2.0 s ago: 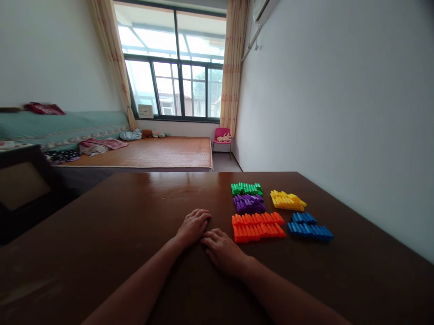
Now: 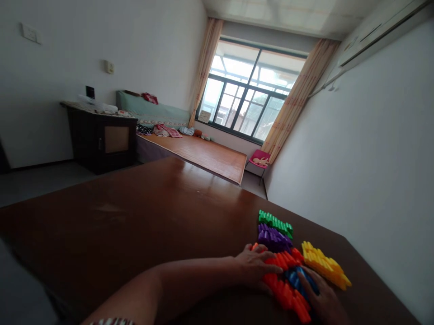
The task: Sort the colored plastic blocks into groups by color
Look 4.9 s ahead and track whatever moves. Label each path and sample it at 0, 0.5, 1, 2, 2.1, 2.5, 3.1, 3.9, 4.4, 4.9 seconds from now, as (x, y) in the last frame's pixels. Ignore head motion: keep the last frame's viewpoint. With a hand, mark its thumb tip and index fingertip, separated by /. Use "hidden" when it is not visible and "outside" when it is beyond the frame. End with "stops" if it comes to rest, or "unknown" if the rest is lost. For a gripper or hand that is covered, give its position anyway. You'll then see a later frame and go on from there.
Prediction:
orange plastic blocks: (279, 275) (236, 246) (208, 219) (187, 206) stops
blue plastic blocks: (302, 282) (252, 247) (220, 219) (206, 211) stops
yellow plastic blocks: (325, 265) (325, 265) (325, 265) (325, 265) (325, 265) (316, 264) (261, 244) (214, 221) stops
purple plastic blocks: (274, 238) (271, 235) (273, 233) (273, 233) (273, 233) (273, 233) (243, 220) (258, 222) stops
left hand: (276, 298)/(285, 273) (237, 270)/(245, 252) (209, 234)/(218, 219) (203, 206)/(205, 201) (202, 206)/(205, 201) (202, 206)/(204, 201) (205, 210)/(206, 203) (206, 209)/(207, 201) (204, 205)/(207, 199) (205, 207)/(209, 203)
right hand: (303, 282)/(297, 270) (253, 246)/(252, 239) (220, 216)/(223, 211) unknown

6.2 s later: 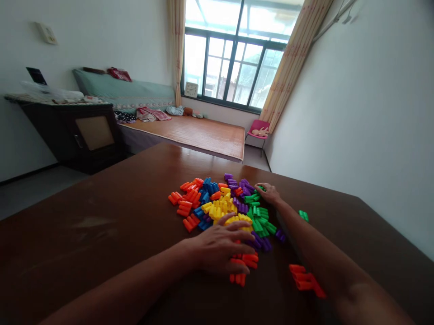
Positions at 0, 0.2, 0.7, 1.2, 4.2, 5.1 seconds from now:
orange plastic blocks: (188, 200) (188, 200) (188, 200) (183, 199) (193, 212) (226, 221)
blue plastic blocks: (205, 200) (205, 200) (205, 200) (194, 201) (186, 220) (212, 251)
yellow plastic blocks: (225, 210) (225, 210) (210, 207) (211, 208) (207, 225) (240, 245)
purple plastic blocks: (248, 203) (241, 197) (226, 215) (230, 221) (230, 221) (261, 212)
green plastic blocks: (259, 215) (255, 216) (208, 220) (217, 249) (217, 249) (269, 203)
left hand: (247, 273)/(256, 256) (250, 312)/(262, 288) (229, 232)/(229, 231) (181, 180)/(185, 180) (203, 188)/(207, 187) (197, 158)/(196, 163)
right hand: (256, 187)/(256, 187) (246, 189)/(246, 189) (215, 175)/(209, 179) (312, 252)/(309, 224) (264, 203)/(257, 200) (272, 202)/(263, 200)

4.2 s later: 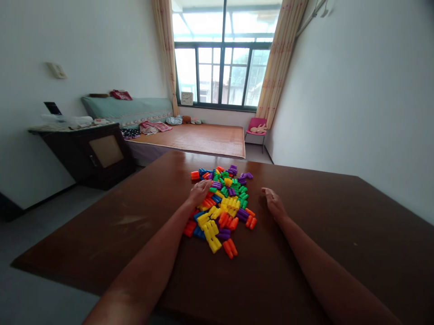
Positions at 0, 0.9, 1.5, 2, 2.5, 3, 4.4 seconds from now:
orange plastic blocks: (207, 206) (235, 212) (237, 209) (231, 216) (232, 213) (235, 206) (220, 197)
blue plastic blocks: (202, 212) (227, 236) (226, 220) (225, 215) (225, 213) (229, 210) (215, 213)
yellow plastic blocks: (220, 215) (250, 228) (251, 227) (254, 228) (252, 227) (255, 220) (241, 207)
purple plastic blocks: (236, 190) (260, 190) (270, 184) (264, 181) (277, 181) (315, 206) (271, 193)
green plastic blocks: (229, 187) (261, 178) (281, 176) (273, 176) (298, 177) (375, 227) (273, 195)
left hand: (213, 183)/(216, 183) (203, 160)/(203, 165) (230, 175)/(232, 181) (235, 162)/(233, 162) (247, 178)/(248, 179) (263, 295)/(283, 288) (207, 180)/(208, 180)
right hand: (267, 190)/(261, 189) (274, 188)/(267, 188) (273, 188)/(266, 189) (272, 188)/(265, 189) (271, 188)/(264, 189) (277, 186)/(268, 188) (267, 187)/(261, 187)

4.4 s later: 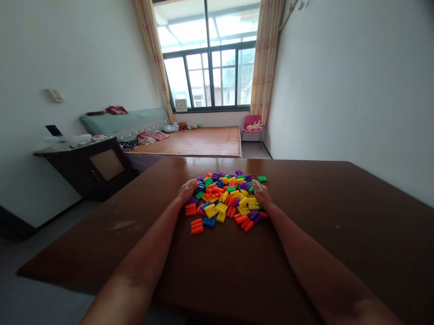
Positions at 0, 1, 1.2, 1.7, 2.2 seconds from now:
blue plastic blocks: (205, 212) (203, 219) (202, 219) (202, 220) (205, 222)
purple plastic blocks: (241, 185) (232, 185) stops
right hand: (253, 182)/(249, 182) (243, 188)/(240, 184) (237, 194)/(236, 185) (245, 187)/(243, 182) (241, 194)/(240, 186)

